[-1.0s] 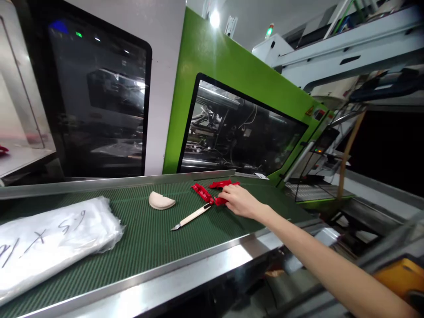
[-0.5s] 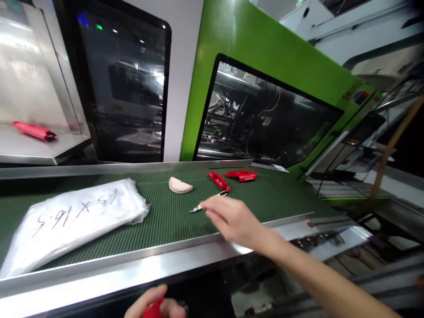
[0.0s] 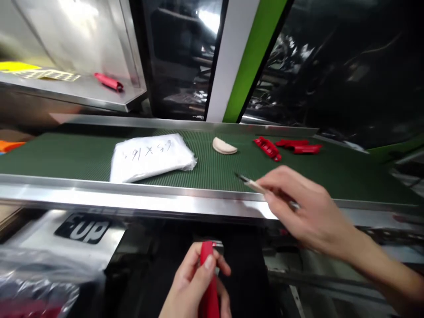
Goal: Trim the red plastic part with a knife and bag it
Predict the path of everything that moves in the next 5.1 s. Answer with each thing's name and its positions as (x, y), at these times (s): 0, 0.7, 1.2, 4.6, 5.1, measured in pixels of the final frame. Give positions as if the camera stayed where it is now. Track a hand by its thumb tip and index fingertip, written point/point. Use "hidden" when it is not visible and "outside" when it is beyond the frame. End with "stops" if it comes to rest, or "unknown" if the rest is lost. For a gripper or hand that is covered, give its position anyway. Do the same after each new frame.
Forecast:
craft knife with cream handle: (264, 191) (255, 261) (257, 266) (275, 275) (274, 279)
right hand: (265, 194)/(254, 189) (255, 276)/(224, 260) (256, 281)/(227, 264) (275, 289)/(252, 272) (275, 297)/(252, 279)

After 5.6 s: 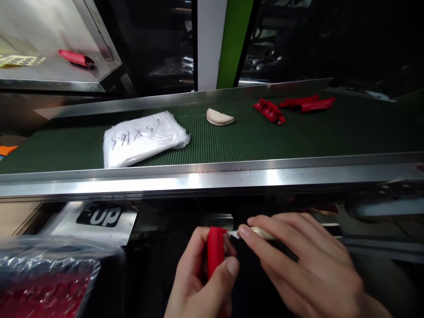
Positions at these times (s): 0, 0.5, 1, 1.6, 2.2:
craft knife with cream handle: (272, 234) (262, 232) (256, 242) stops
red plastic part: (215, 258) (210, 264) (209, 278) (213, 287) (212, 287)
left hand: (238, 252)/(232, 254) (227, 255)/(231, 259) (223, 268)/(231, 273) (217, 270)/(226, 276) (216, 267)/(224, 277)
right hand: (270, 248)/(242, 235) (263, 245)/(240, 234) (255, 253)/(231, 242) (257, 257)/(234, 251) (258, 260)/(233, 251)

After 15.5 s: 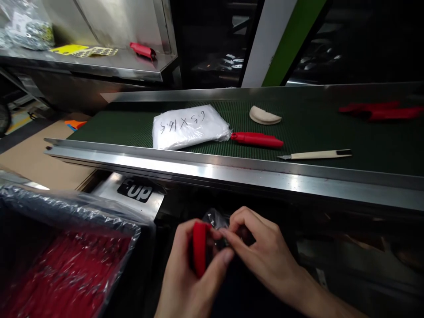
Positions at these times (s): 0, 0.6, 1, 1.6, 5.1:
red plastic part: (257, 140) (257, 140) (257, 140) (257, 140) (203, 232)
red plastic part: hidden (198, 230) (223, 237) (245, 237) hidden
small clear plastic bag: (216, 225) (219, 233) (235, 236) (232, 232) hidden
right hand: (229, 228)/(234, 238) (233, 238)/(240, 249) (241, 235)/(237, 239) (279, 269)/(266, 267) (193, 244)/(185, 214)

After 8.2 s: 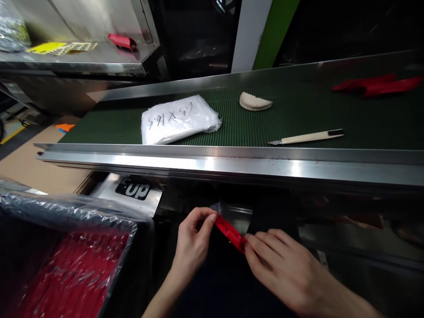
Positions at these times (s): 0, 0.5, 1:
red plastic part: (231, 233) (213, 216) (208, 232)
small clear plastic bag: (233, 219) (209, 215) (212, 233)
left hand: (215, 214)/(217, 217) (209, 230)/(213, 228) (183, 225)/(182, 219)
right hand: (265, 264)/(242, 253) (240, 234)/(228, 227) (226, 233)/(214, 234)

